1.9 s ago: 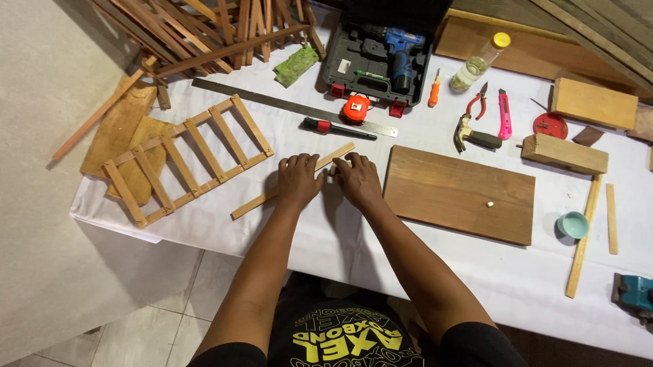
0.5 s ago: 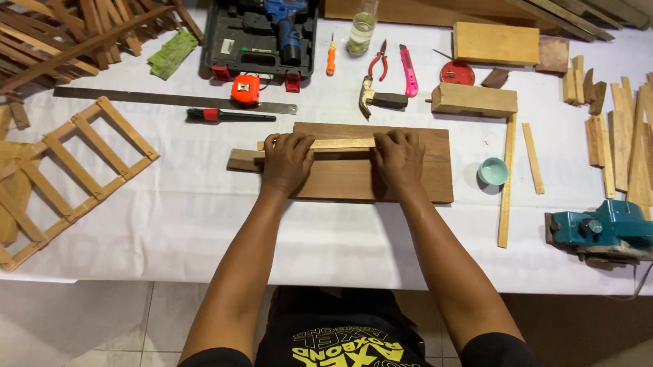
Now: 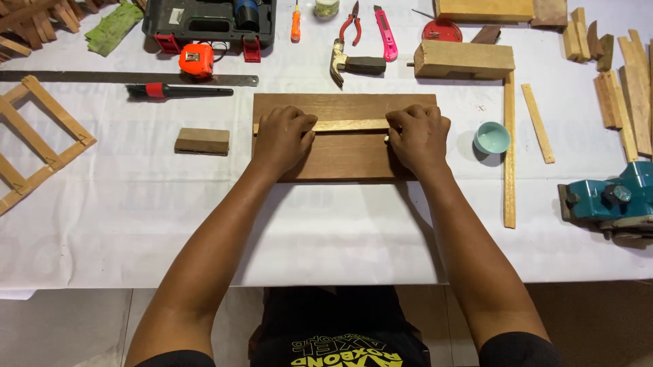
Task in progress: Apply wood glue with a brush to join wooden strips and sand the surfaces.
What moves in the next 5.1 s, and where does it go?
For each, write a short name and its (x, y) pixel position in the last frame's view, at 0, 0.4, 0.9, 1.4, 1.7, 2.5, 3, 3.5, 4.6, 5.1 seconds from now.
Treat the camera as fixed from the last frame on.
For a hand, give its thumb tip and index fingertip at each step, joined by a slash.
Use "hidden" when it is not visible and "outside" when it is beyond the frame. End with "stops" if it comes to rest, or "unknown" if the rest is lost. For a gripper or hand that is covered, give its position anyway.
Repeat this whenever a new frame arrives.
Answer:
thin light wooden strip: (345, 125) (344, 136) (348, 134) (355, 137) (355, 137) (353, 141) (351, 129) (350, 132) (357, 136) (357, 136)
small sanding block: (202, 142) (202, 142) (202, 142) (202, 142) (202, 142) (202, 142) (202, 142) (202, 142) (202, 142) (241, 135)
small white cap: (387, 139) (387, 139) (408, 147) (431, 155) (445, 161) (459, 156) stops
left hand: (314, 134)/(314, 121) (315, 143)/(314, 130) (324, 139)/(324, 125) (398, 162)/(398, 154) (444, 163)/(445, 157) (388, 149)/(392, 138) (345, 130)/(344, 122) (342, 132)/(341, 127) (273, 144)/(271, 128) (223, 152)/(223, 143)
right hand: (391, 129)/(389, 119) (388, 148)/(387, 139) (377, 149)/(383, 148) (402, 162)/(406, 158) (448, 168)/(453, 164) (403, 153)/(405, 141) (378, 130)/(376, 125) (376, 132)/(376, 129) (283, 150)/(276, 134) (232, 159)/(236, 146)

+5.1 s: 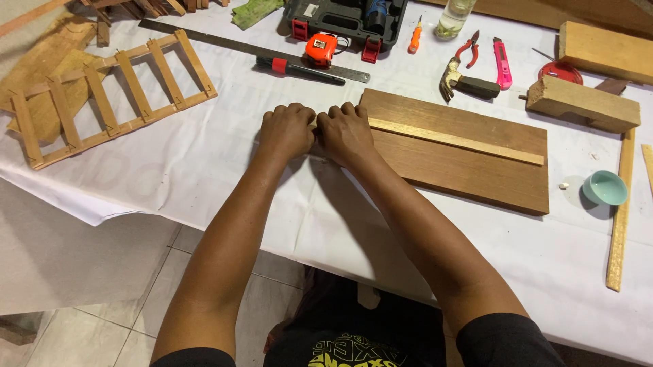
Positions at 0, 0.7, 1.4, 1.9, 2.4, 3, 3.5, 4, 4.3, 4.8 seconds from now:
thin light wooden strip: (452, 141) (452, 141) (444, 145) (444, 141) (444, 141) (438, 142) (443, 141) (440, 140) (443, 140) (448, 142)
small sanding block: (343, 124) (397, 127) (470, 155) (466, 147) (513, 157) (475, 151) (521, 158) (477, 148) (534, 160) (461, 143)
left hand: (308, 128)/(310, 120) (383, 125)/(383, 113) (441, 153)/(441, 144) (427, 148)/(435, 124) (427, 156)/(424, 146) (438, 165)/(433, 144) (443, 166)/(436, 139) (430, 154)/(427, 142) (420, 155)/(424, 140) (420, 153)/(423, 142)
right hand: (316, 136)/(323, 125) (396, 131)/(394, 119) (452, 160)/(460, 142) (438, 154)/(441, 136) (479, 160)/(487, 144) (445, 165)/(449, 139) (487, 158)/(493, 145) (447, 152)/(450, 138) (504, 157)/(508, 147) (435, 150)/(435, 131)

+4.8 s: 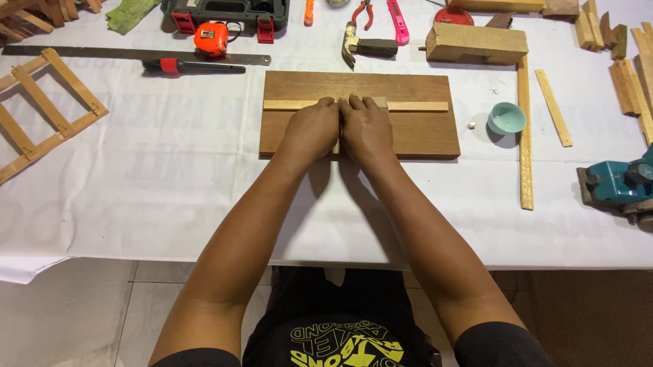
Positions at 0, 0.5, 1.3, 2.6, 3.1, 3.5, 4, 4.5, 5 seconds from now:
thin light wooden strip: (356, 106) (355, 100) (355, 101) (360, 99) (366, 102) (362, 100) (365, 104) (374, 102) (375, 104)
small sanding block: (365, 104) (425, 101) (399, 101) (394, 100) (311, 101) (388, 101) (300, 101) (312, 102) (341, 104)
left hand: (331, 123)/(333, 111) (318, 127)/(327, 101) (299, 120)/(300, 107) (287, 116)/(298, 98) (282, 105)/(281, 105) (272, 113)/(277, 110) (272, 108)/(272, 105) (275, 105)/(279, 104) (291, 101)/(294, 93)
right hand: (345, 116)/(343, 98) (400, 105)/(403, 93) (377, 109)/(376, 98) (370, 106)/(372, 94) (297, 113)/(291, 98) (367, 107)/(367, 94) (283, 114)/(280, 103) (297, 111)/(291, 103) (328, 112)/(327, 111)

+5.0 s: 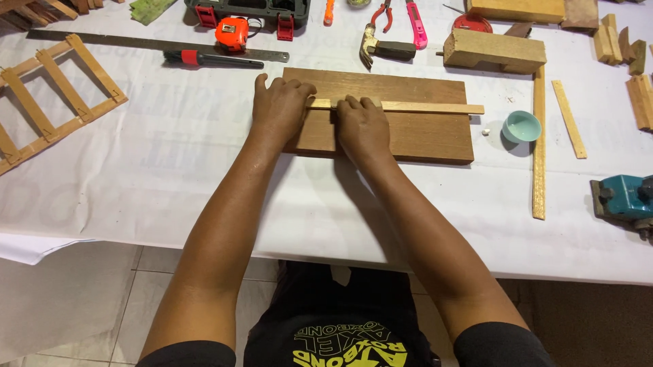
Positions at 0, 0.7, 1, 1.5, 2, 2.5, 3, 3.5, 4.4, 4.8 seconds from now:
thin light wooden strip: (392, 106) (348, 102) (348, 100) (354, 105) (350, 103) (376, 101) (390, 123) (370, 103) (372, 98) (372, 96)
small sanding block: (357, 104) (355, 100) (419, 101) (361, 103) (424, 107) (415, 102) (395, 133) (387, 140) (388, 134) (388, 134)
left hand: (308, 99)/(311, 90) (325, 116)/(324, 97) (326, 123)/(320, 96) (329, 120)/(327, 99) (315, 101)/(313, 103) (348, 102)/(348, 99) (361, 123)/(360, 117) (348, 103)/(346, 101) (351, 97)/(350, 94) (349, 100)/(348, 90)
right hand: (344, 112)/(343, 111) (340, 110)/(339, 99) (399, 107)/(402, 101) (344, 116)/(343, 98) (405, 114)/(408, 104) (395, 107)/(399, 95) (376, 135)/(383, 124) (371, 140)/(374, 132) (389, 101)/(391, 96) (392, 107)/(396, 99)

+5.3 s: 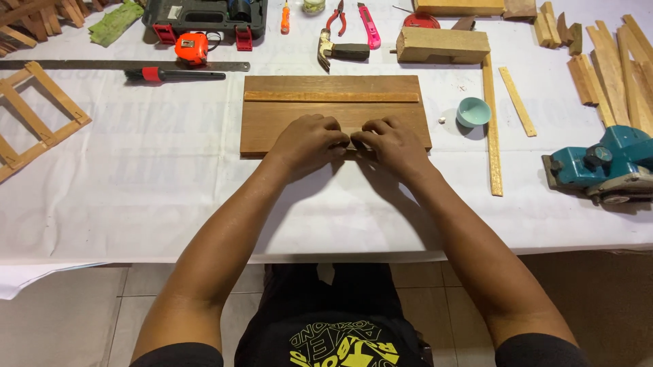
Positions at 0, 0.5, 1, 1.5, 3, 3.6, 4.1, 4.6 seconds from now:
small sanding block: (353, 144) (358, 88) (346, 96) (390, 93) (361, 92) (359, 94) (382, 92) (342, 96)
left hand: (345, 154)/(344, 143) (337, 106)/(330, 85) (323, 111)/(312, 88) (327, 114)/(312, 91) (326, 115)/(309, 87) (327, 117)/(309, 87) stops
right hand: (360, 154)/(356, 136) (363, 111)/(355, 92) (348, 97)/(342, 88) (391, 99)/(384, 88) (359, 101)/(354, 92) (359, 99)/(357, 92) (380, 101)/(377, 91) (338, 94)/(338, 89)

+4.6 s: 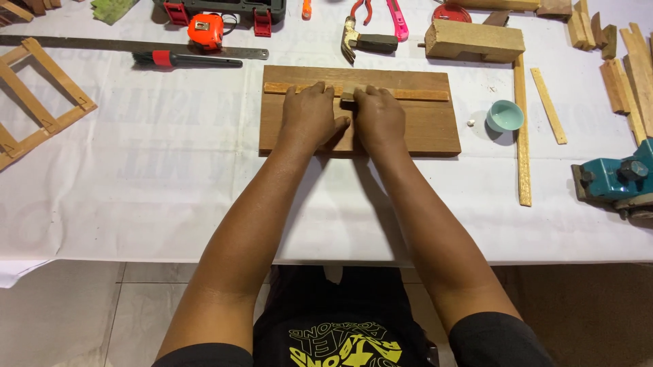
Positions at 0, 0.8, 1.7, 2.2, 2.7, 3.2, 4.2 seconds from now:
small sanding block: (362, 97) (416, 94) (411, 94) (337, 95) (404, 93) (320, 94) (306, 85)
left hand: (346, 123)/(327, 86) (346, 121)/(324, 85) (340, 125)/(308, 84) (330, 129)/(297, 86) (327, 117)/(301, 82) (314, 120)/(286, 84) (292, 114)/(273, 77)
right hand: (359, 95)/(359, 89) (413, 96)/(413, 92) (412, 99)/(405, 91) (339, 102)/(335, 94) (400, 94)/(399, 93) (322, 101)/(319, 96) (307, 94)/(306, 92)

